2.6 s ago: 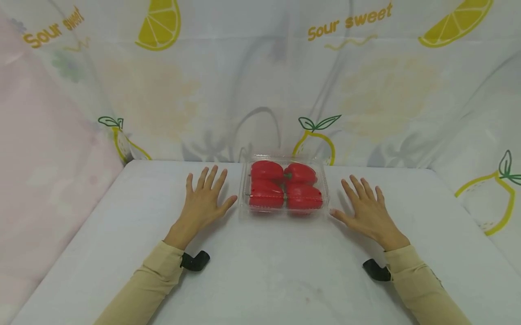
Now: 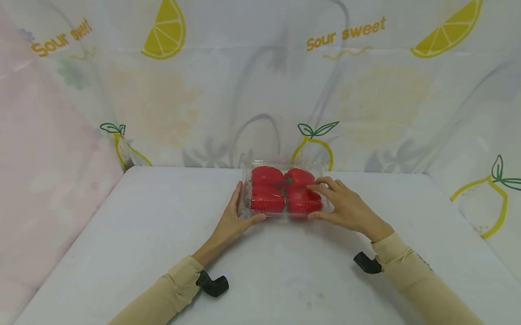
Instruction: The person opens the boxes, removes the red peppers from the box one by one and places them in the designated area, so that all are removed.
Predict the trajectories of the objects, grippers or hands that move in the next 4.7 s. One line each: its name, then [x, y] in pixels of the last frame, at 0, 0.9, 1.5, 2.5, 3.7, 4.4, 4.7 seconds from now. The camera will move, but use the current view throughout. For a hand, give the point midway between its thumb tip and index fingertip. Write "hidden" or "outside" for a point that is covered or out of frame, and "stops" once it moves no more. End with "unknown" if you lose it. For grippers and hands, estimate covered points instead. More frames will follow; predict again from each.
clear plastic box's hinged lid: [285, 185] [285, 185] [285, 185] [286, 186] [287, 183] [291, 162] [292, 153]
right hand: [305, 205] [309, 206] [311, 205] [313, 209] [316, 204] [332, 170] [336, 158]

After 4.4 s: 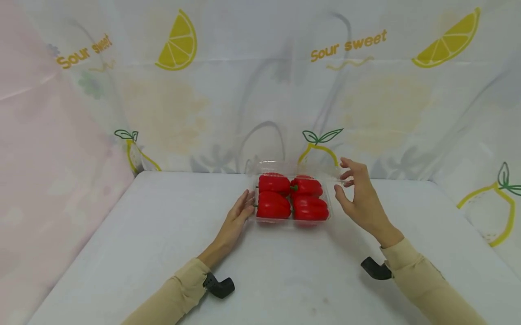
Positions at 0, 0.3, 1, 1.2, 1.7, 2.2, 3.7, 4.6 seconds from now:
clear plastic box's hinged lid: [296, 167] [297, 158] [295, 147] stops
right hand: [336, 175] [340, 163] [324, 162] [321, 166] [322, 176] [314, 193] [301, 210] [304, 208]

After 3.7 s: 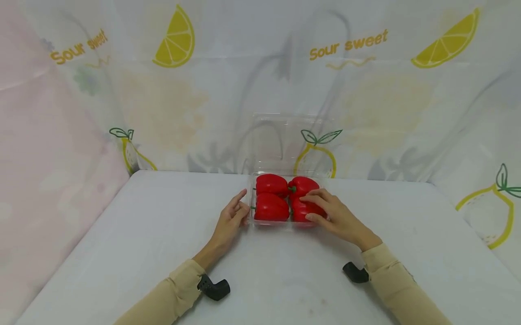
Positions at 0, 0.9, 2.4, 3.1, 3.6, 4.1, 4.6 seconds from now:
red bell pepper: [309, 209] [309, 209] [312, 208] [314, 203] [319, 198] [325, 189] [331, 182]
right hand: [300, 210] [303, 209] [309, 206] [315, 205] [319, 199] [328, 189] [335, 182]

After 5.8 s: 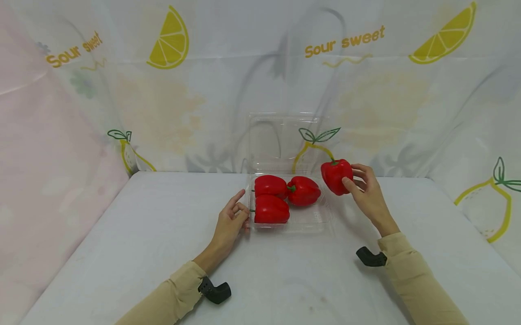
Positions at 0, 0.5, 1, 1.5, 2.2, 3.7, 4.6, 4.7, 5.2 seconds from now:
red bell pepper: [337, 177] [341, 180] [344, 183] stops
right hand: [343, 173] [349, 173] [349, 175] [349, 179] [350, 184] [359, 180] [320, 189] [317, 192] [308, 194]

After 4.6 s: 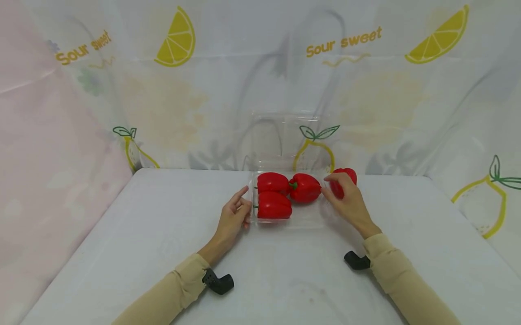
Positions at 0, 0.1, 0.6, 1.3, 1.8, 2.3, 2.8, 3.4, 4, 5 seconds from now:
red bell pepper: [304, 188] [304, 188] [304, 188] [306, 188] [306, 189] [306, 190] [307, 190] [309, 189] [310, 187] [317, 179]
right hand: [321, 186] [317, 188] [308, 190] [302, 189] [304, 190] [303, 191] [303, 191] [304, 190] [306, 189] [316, 180]

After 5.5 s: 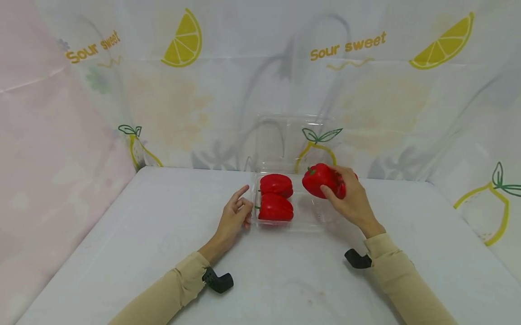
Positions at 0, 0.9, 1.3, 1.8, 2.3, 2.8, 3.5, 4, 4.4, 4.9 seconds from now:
red bell pepper: [321, 181] [329, 177] [337, 175] [348, 174] [361, 174] [367, 174] [374, 175] [374, 178] [374, 180] [372, 184]
right hand: [323, 180] [334, 175] [342, 172] [355, 171] [370, 169] [378, 168] [383, 170] [384, 173] [385, 175] [382, 179]

